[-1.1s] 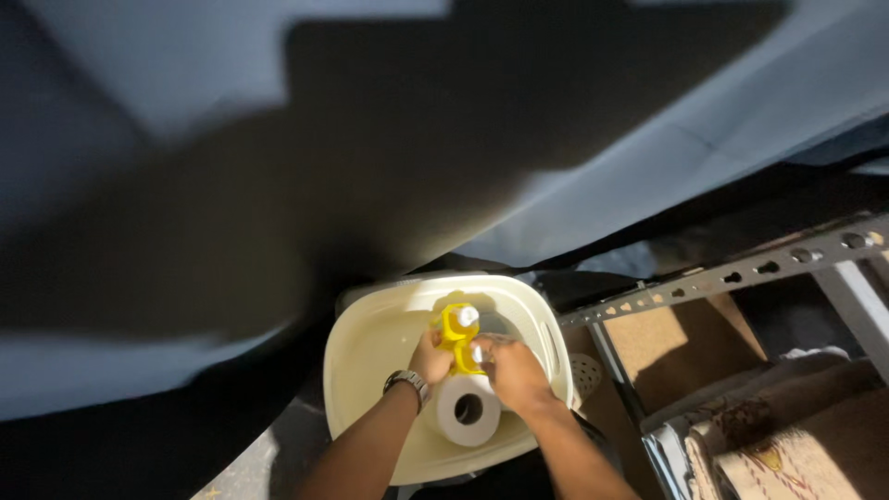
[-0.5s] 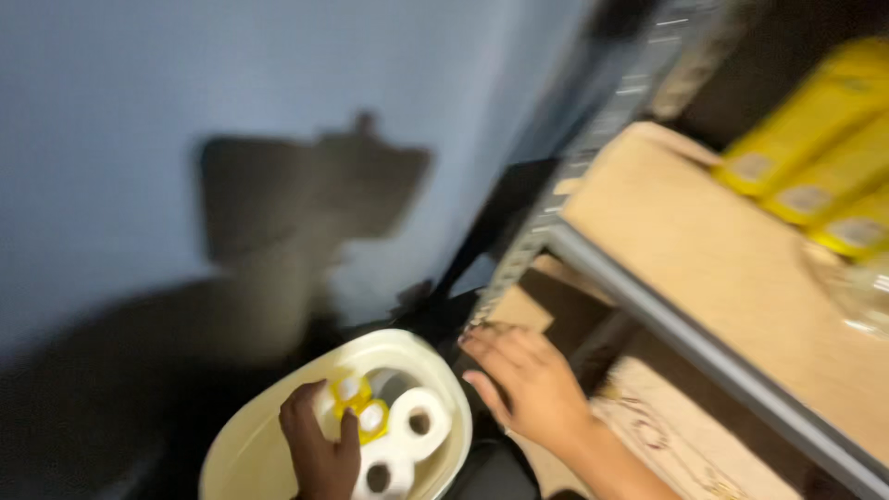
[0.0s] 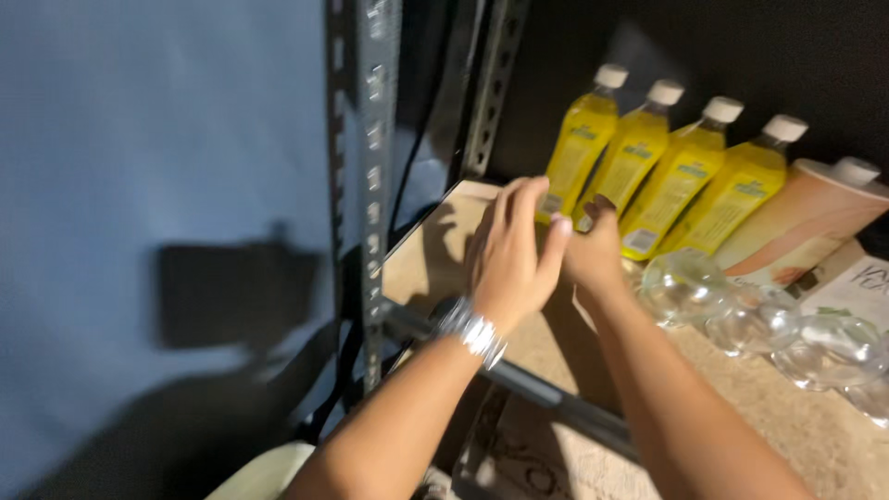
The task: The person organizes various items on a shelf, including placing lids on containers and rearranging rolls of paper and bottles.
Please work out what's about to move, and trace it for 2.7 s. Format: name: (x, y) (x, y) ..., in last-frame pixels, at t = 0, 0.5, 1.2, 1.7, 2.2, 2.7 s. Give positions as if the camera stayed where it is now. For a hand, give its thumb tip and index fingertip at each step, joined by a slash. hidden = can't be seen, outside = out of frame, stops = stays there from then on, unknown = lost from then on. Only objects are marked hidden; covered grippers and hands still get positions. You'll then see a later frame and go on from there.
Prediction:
yellow drink bottle with white cap: (579, 146) (566, 146) (538, 183) (522, 224) (519, 228) (480, 333)
left hand: (557, 189)/(539, 171) (580, 191)/(536, 162) (558, 252)/(534, 223) (529, 305)/(500, 270) (521, 305)/(501, 271) (446, 435)/(397, 353)
right hand: (537, 207)/(577, 185) (541, 235)/(583, 184) (532, 272)/(544, 232) (512, 341)/(526, 301) (519, 337)/(538, 302) (581, 352)/(676, 175)

